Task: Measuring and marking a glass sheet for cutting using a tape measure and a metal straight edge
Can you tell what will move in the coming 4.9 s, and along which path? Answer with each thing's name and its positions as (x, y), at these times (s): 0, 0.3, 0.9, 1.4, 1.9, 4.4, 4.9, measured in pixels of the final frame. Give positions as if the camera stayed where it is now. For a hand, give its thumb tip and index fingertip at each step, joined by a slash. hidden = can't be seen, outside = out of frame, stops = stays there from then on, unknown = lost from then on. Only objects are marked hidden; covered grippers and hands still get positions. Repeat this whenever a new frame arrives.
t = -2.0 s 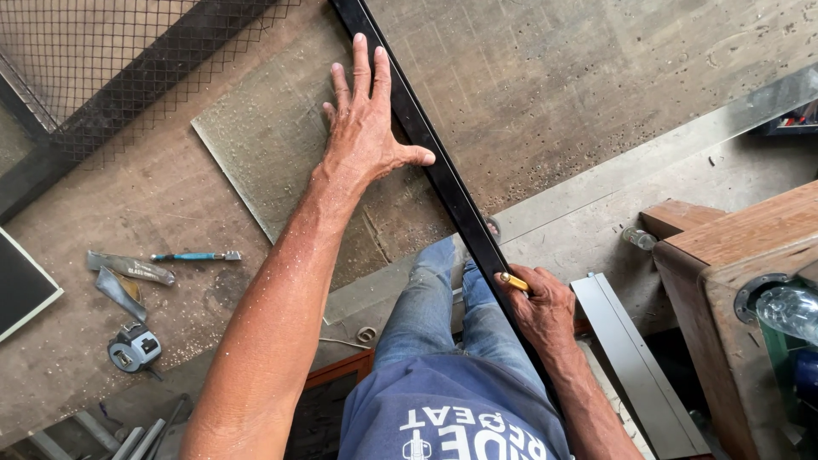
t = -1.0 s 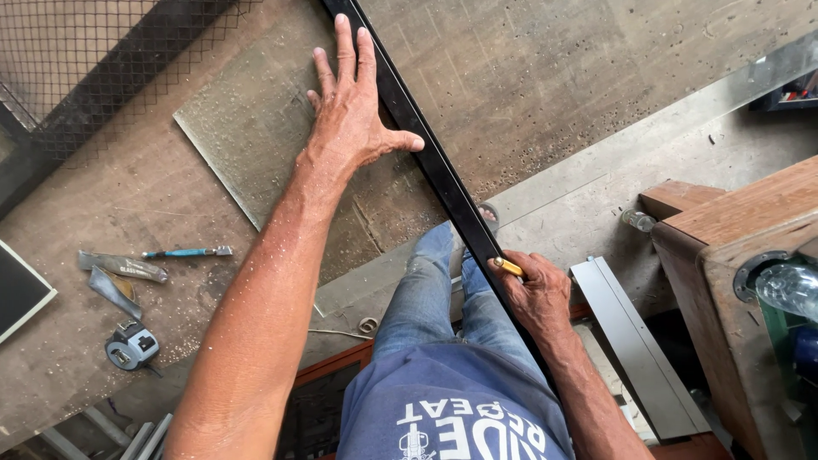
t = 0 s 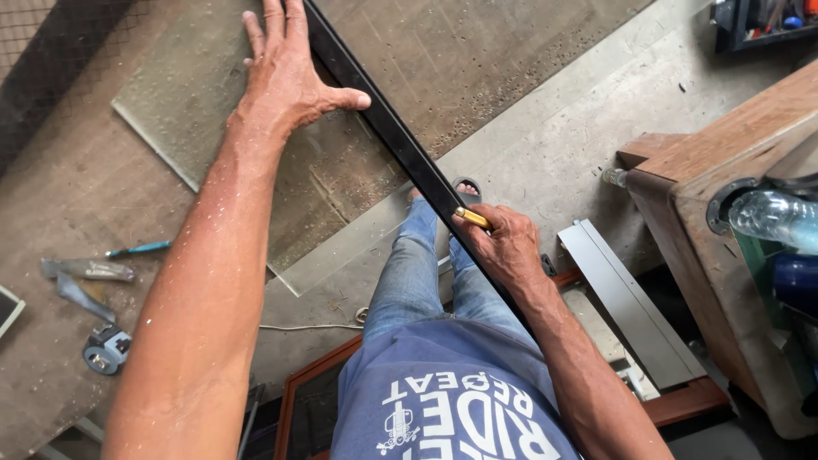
black metal straight edge: (412, 156) (390, 196) (318, 203) (291, 202) stops
yellow glass cutter: (477, 220) (472, 260) (335, 248) (274, 234) (197, 339) hidden hidden
blue-grey tape measure: (107, 351) (107, 351) (107, 351) (98, 347) (205, 332) (330, 248) (330, 249)
left hand: (367, 106)/outside (374, 195)/(299, 120) (180, 306)/(152, 304) (113, 343)/(63, 337) (204, 351)/(202, 327) (350, 233)/(344, 239) (351, 232)/(346, 238)
right hand: (460, 219)/(462, 212) (455, 266)/(457, 248) (328, 262)/(323, 244) (265, 245)/(257, 229) (185, 345)/(160, 328) unknown

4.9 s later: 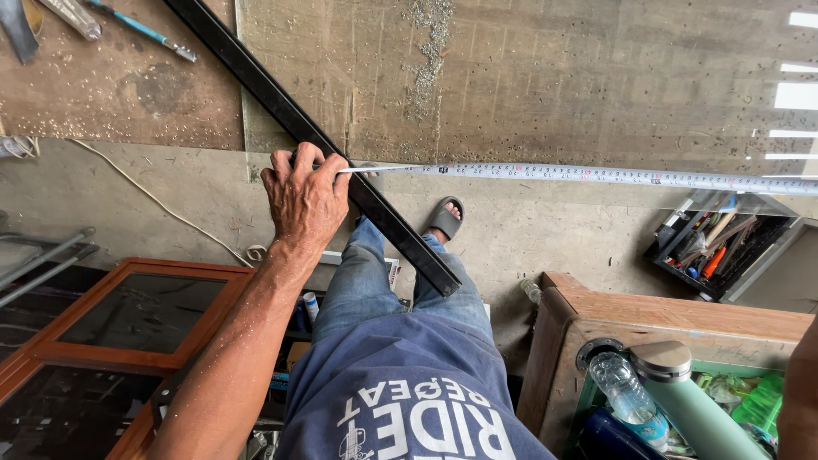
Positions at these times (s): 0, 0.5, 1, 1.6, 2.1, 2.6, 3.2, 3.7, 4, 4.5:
black metal straight edge: (294, 121) (294, 121) (294, 121) (281, 108) (372, 153) (400, 169) (418, 148) (415, 149) (415, 143) (417, 138)
yellow glass cutter: hidden hidden (302, 198) (388, 276) (440, 355) (436, 389) (420, 368) stops
blue-grey tape measure: (314, 172) (304, 190) (185, 185) (22, 92) stops
left hand: (345, 173)/(338, 174) (338, 193)/(327, 174) (207, 189)/(205, 163) (7, 55)/outside (146, 66)/(104, 30) (423, 52)/outside (459, 59)/outside (453, 77)/outside (448, 87)/outside (447, 84)/outside

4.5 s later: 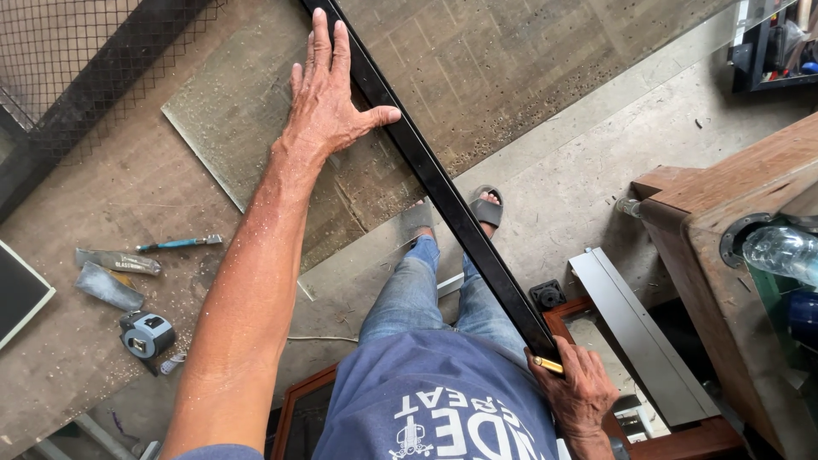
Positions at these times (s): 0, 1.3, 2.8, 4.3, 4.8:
left hand: (402, 115)/(338, 23) (402, 127)/(339, 24) stops

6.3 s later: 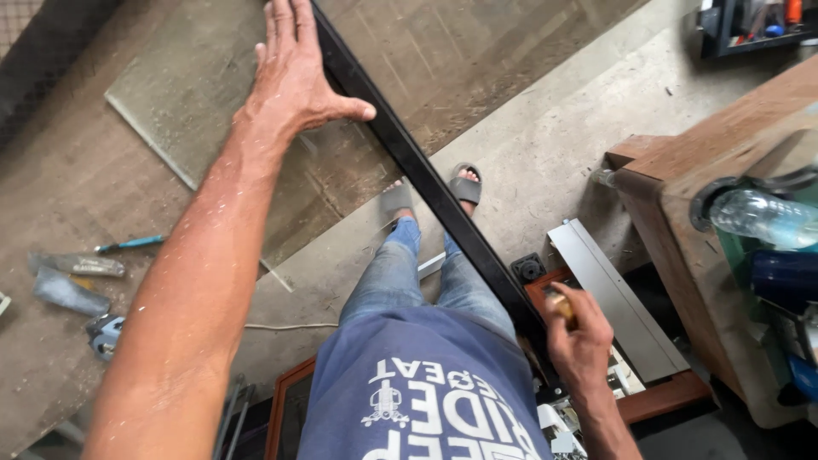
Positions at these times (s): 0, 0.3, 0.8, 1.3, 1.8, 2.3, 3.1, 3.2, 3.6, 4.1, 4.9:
black metal straight edge: (419, 172) (413, 163) (414, 159) (399, 154) (385, 147) (368, 128) (356, 108) (356, 111) (357, 110) (370, 117) (365, 114)
yellow glass cutter: (561, 304) (641, 253) (621, 193) (518, 85) (472, 130) (455, 76) outside outside outside outside outside
right hand: (549, 302)/(551, 286) (670, 237)/(613, 236) (646, 178)/(603, 188) (493, 83)/(494, 69) (452, 120)/(448, 93) (426, 59)/(418, 45) outside outside outside outside outside

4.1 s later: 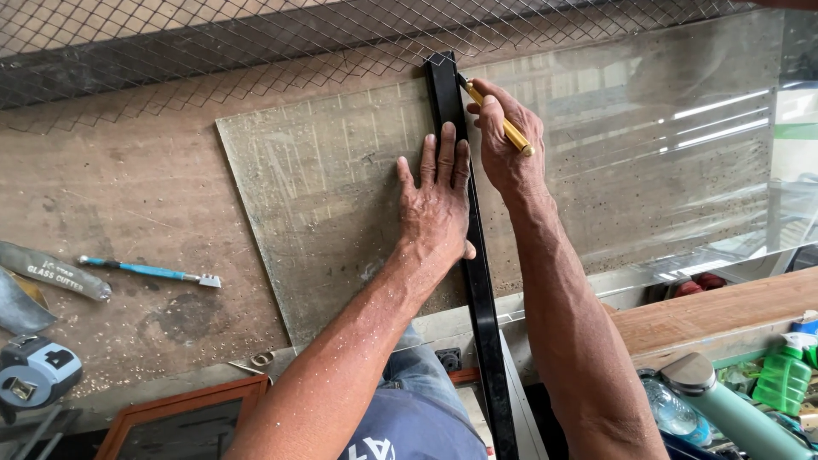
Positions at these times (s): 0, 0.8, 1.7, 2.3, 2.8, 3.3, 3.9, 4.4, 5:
black metal straight edge: (477, 266) (474, 263) (469, 261) (468, 270) (468, 265) (385, 324) outside outside outside
yellow glass cutter: (496, 116) (491, 109) (516, 291) (524, 390) (519, 406) (457, 389) (346, 359) (36, 288) (52, 285)
left hand: (469, 259)/(464, 143) (468, 259)/(464, 142) (471, 254)/(466, 144) (469, 259)/(463, 145) (470, 258)/(463, 147) outside/(447, 454) outside outside outside
right hand: (494, 104)/(473, 85) (488, 95)/(467, 82) (513, 277)/(498, 247) (519, 374)/(506, 341) (505, 387)/(496, 384) (513, 417)/(508, 389) (348, 392)/(365, 350) (61, 305)/(55, 292) (176, 298)/(180, 292)

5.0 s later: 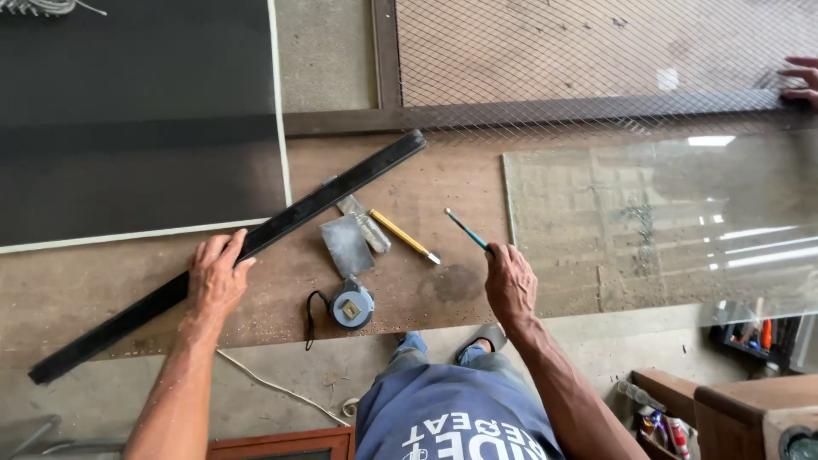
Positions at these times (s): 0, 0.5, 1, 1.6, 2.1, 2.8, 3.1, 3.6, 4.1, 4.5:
yellow glass cutter: (404, 236) (404, 236) (404, 236) (415, 252) (414, 260) (427, 264) (404, 258) (432, 248) (435, 256) (435, 256)
blue-handled glass cutter: (473, 235) (416, 255) (415, 256) (422, 265) (430, 269) (446, 266) (482, 287) (707, 426) (721, 347) (711, 353)
left hand: (250, 261)/(243, 232) (343, 230)/(343, 222) (364, 213)/(362, 218) (382, 216)/(386, 229) (390, 229)/(393, 226) (427, 234)/(428, 232) (423, 224)/(411, 234) (467, 260)/(455, 230) (634, 343)/(602, 307) (694, 347)/(679, 290)
right hand: (492, 254)/(489, 253) (420, 267)/(427, 252) (434, 269)/(435, 259) (439, 279)/(439, 266) (428, 280)/(432, 291) (441, 286)/(446, 299) (497, 316)/(495, 295) (724, 429)/(712, 418) (766, 351)/(749, 346) (757, 356)/(740, 351)

